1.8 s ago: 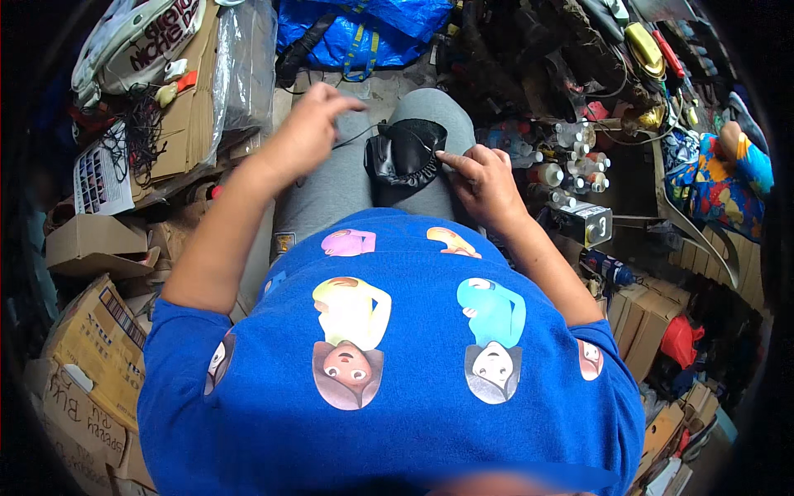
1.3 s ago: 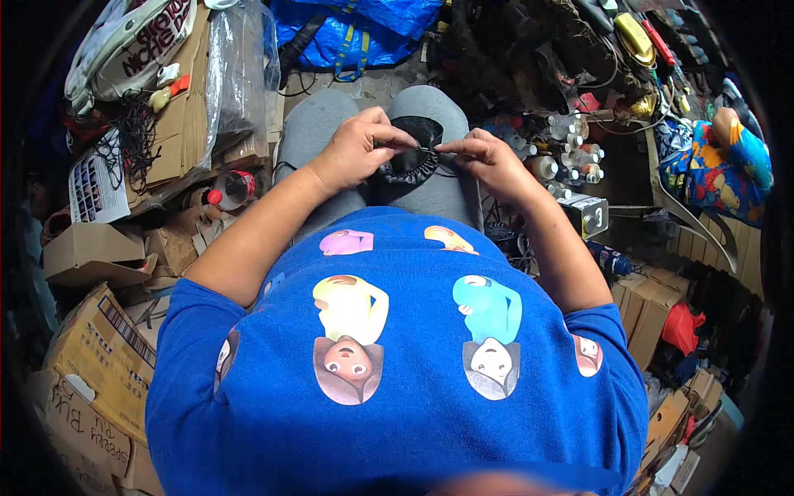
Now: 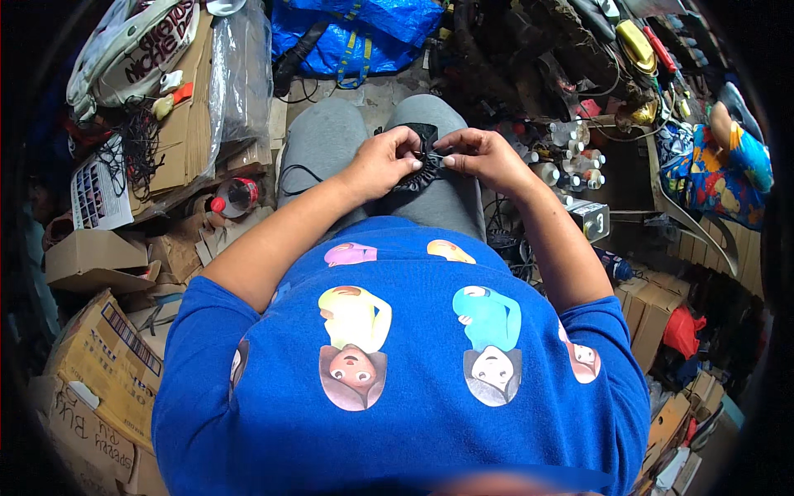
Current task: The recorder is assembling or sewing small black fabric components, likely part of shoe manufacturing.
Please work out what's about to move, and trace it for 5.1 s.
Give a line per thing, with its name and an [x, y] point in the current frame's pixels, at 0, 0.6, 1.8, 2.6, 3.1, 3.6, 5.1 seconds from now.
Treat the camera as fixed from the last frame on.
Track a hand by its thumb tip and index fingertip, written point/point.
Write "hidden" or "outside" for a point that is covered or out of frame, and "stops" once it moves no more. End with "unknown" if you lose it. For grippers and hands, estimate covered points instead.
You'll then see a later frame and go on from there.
black sewing thread: [293, 171] [295, 169] [460, 172] [350, 161] [325, 145] [453, 163] [401, 141]
metal sewing needle: [432, 153] [416, 158] hidden [330, 130] hidden hidden hidden
metal sewing needle: [421, 154] [434, 158] hidden [493, 118] [550, 165] [454, 143] [488, 124]
left hand: [417, 166]/[422, 154] [404, 163]/[413, 153] [415, 161]/[420, 154] [318, 135]/[318, 138] [184, 163]/[184, 153] [418, 162]/[420, 140] [370, 128]/[371, 126]
right hand: [446, 163]/[438, 150] [453, 171]/[438, 156] [481, 136]/[485, 130] [501, 120]/[498, 125] [559, 178]/[558, 169] [473, 152]/[466, 142] [494, 120]/[480, 124]

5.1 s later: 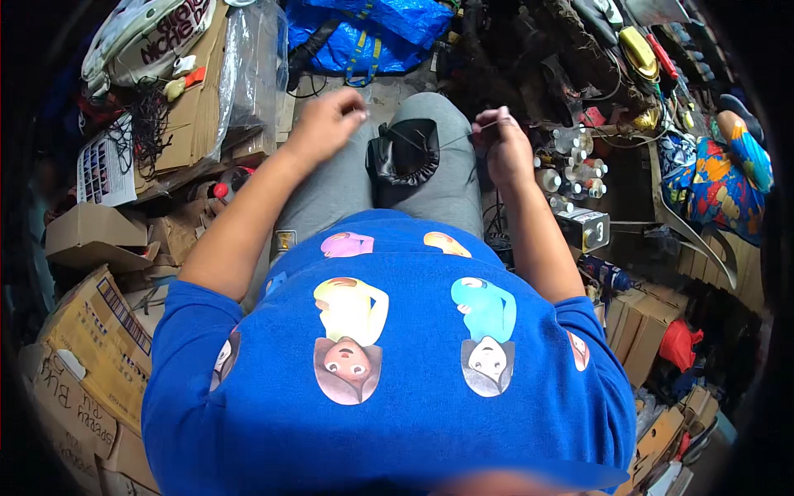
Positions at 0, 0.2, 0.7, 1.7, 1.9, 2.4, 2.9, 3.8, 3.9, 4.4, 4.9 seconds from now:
black sewing thread: [403, 136] [448, 152] [341, 127] [313, 131] [313, 132] [303, 133] [428, 155] [322, 102] stops
metal sewing needle: [489, 124] hidden hidden hidden hidden hidden hidden [448, 153] [443, 156] [441, 160] [440, 151]
left hand: [373, 122]/[374, 120] [385, 83]/[396, 111] [298, 107]/[297, 76] [402, 188]/[406, 172] [403, 190]/[407, 172] [396, 182]/[399, 162] unknown
right hand: [495, 121]/[481, 123] [506, 109]/[502, 136] [510, 143]/[509, 116] [437, 165]/[448, 164] [438, 159]/[443, 150] [437, 160]/[451, 166] [442, 146]/[456, 160] [469, 172]/[460, 161] [467, 174]/[453, 159] [463, 174]/[449, 159] [454, 162]/[444, 154]

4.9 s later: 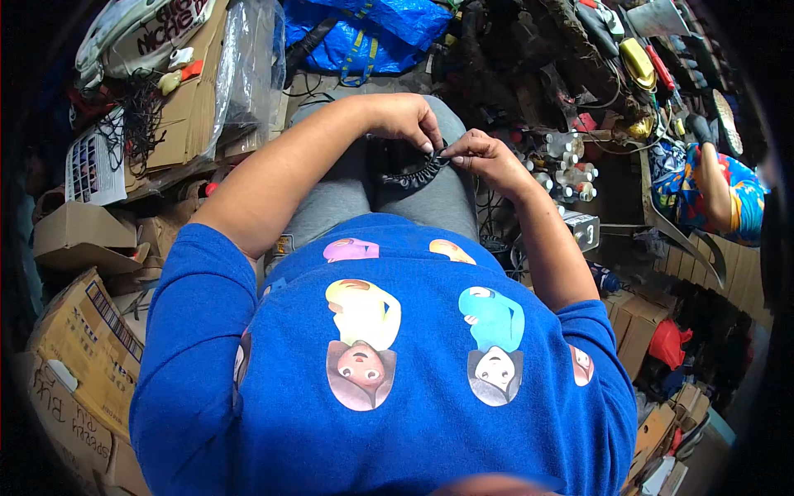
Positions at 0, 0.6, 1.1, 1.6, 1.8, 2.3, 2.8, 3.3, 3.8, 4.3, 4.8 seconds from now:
black gathered leather shoe upper: [411, 161] [411, 157] [413, 158] [414, 159] [413, 158] [409, 155] [416, 158] [409, 157] [405, 129] [405, 129] [411, 165]
black sewing thread: [316, 97] [339, 107] [330, 101] [328, 98] [332, 99] [327, 100] [453, 157] [335, 101] [365, 116] [339, 136] [312, 114]
metal sewing needle: hidden [412, 162] [420, 154] [422, 156] [423, 156] [441, 155] [478, 137] hidden hidden hidden [438, 152]
metal sewing needle: [439, 154] [428, 156] [433, 154] [432, 154] [436, 158] [412, 149] hidden hidden hidden hidden hidden
left hand: [426, 154]/[435, 148] [388, 160]/[398, 152] [391, 152]/[411, 145] [406, 155]/[422, 150] [402, 159]/[416, 152] [394, 147]/[396, 140] [412, 153]/[417, 148] [387, 156]/[394, 151] [441, 162]/[434, 190] [181, 116]/[181, 98] [424, 159]/[424, 145]
right hand: [453, 165]/[444, 156] [448, 188]/[436, 164] [458, 171]/[440, 158] [455, 170]/[436, 156] [450, 176]/[437, 158] [449, 156]/[453, 155] [492, 141]/[488, 139] [454, 161]/[453, 159] [438, 114]/[421, 127] [581, 224]/[576, 211] [454, 154]/[450, 147]

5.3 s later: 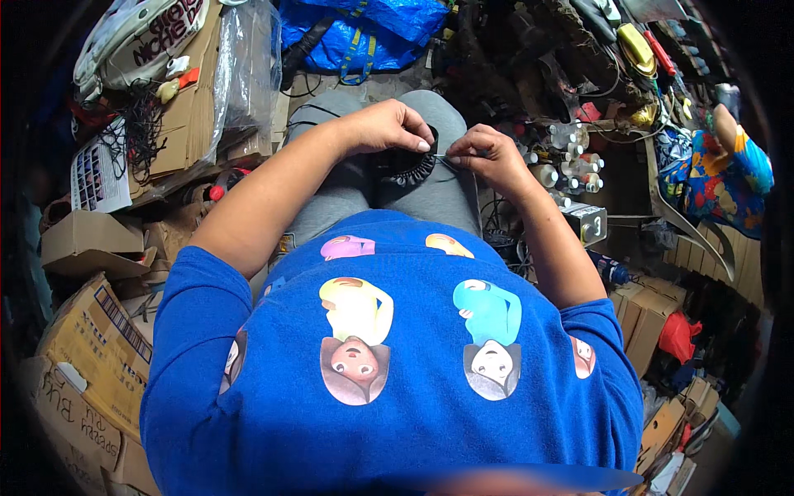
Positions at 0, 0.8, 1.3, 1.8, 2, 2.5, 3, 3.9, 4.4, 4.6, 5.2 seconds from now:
black sewing thread: [313, 115] [314, 116] [306, 111] [455, 151] [461, 158] [379, 126] [311, 121] [455, 169] [453, 166] [452, 165] [458, 168]
metal sewing needle: [442, 156] [437, 155] [477, 162] [510, 168] [522, 171] [517, 193] [498, 182] [446, 154] [442, 152] stops
left hand: [428, 152]/[432, 147] [426, 152]/[434, 150] [417, 152]/[432, 150] [337, 151]/[359, 122] [363, 158]/[375, 143] [329, 66]/[329, 89] [424, 146]/[424, 130] [429, 148]/[438, 146] [432, 145]/[440, 145] [431, 147]/[439, 145] [427, 151]/[436, 143]
right hand: [455, 162]/[452, 152] [446, 165]/[446, 154] [444, 154]/[436, 149] [640, 160]/[621, 132] [535, 172]/[531, 168] [522, 199]/[524, 206] [443, 155]/[457, 157] [469, 168]/[455, 155] [471, 168]/[455, 152] [473, 165]/[455, 151] [449, 161]/[441, 152]

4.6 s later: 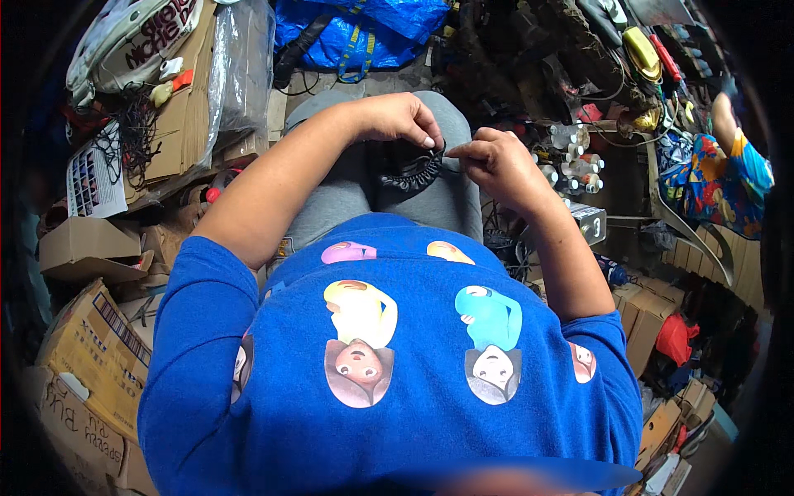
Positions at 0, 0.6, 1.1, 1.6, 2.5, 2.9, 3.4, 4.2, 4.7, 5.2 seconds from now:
black sewing thread: [452, 169] [457, 171] [310, 123] [309, 122] [313, 120] [308, 123] [326, 119] [313, 122] stops
metal sewing needle: hidden hidden [403, 170] [423, 155] [399, 181] [400, 186] [407, 177] [421, 161] stops
left hand: [430, 150]/[438, 148] [425, 153]/[435, 145] [383, 172]/[397, 163] [402, 159]/[417, 151] [387, 189]/[394, 171] [392, 195]/[399, 171] [261, 111]/[253, 106] [397, 165]/[411, 156] [406, 168]/[415, 161] [411, 168]/[416, 157]
right hand: [472, 168]/[454, 154] [448, 164]/[440, 154] [458, 181]/[444, 165] [461, 163]/[444, 154] [432, 150]/[444, 142] [447, 158]/[452, 166] [442, 165]/[450, 151] [467, 177]/[444, 164] [457, 171]/[441, 160] [445, 171]/[437, 155]

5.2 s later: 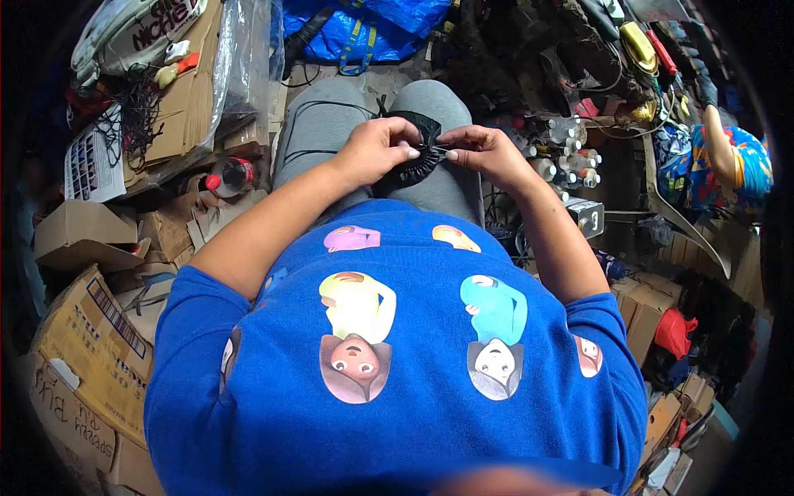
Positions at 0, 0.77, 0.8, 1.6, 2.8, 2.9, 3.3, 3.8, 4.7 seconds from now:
black sewing thread: [320, 105] [458, 165] [458, 165] [384, 148] [324, 104] [325, 103] [325, 101] [325, 87] [462, 157]
metal sewing needle: [423, 148] [471, 155] [471, 148] hidden [442, 138] [438, 140] [439, 153] hidden hidden
left hand: [414, 154]/[419, 144] [414, 151]/[419, 146] [414, 151]/[419, 145] [327, 155]/[345, 143] [426, 145]/[428, 129] [426, 150]/[423, 138] [428, 151]/[434, 147] [417, 158]/[435, 154] [381, 75]/[394, 110]
right hand: [448, 157]/[439, 142] [480, 156]/[484, 157] [488, 151]/[491, 152] [493, 149]/[489, 142] [464, 134]/[456, 128] [462, 138]/[453, 132] [457, 163]/[447, 153] [458, 161]/[447, 162] [506, 174]/[516, 181]

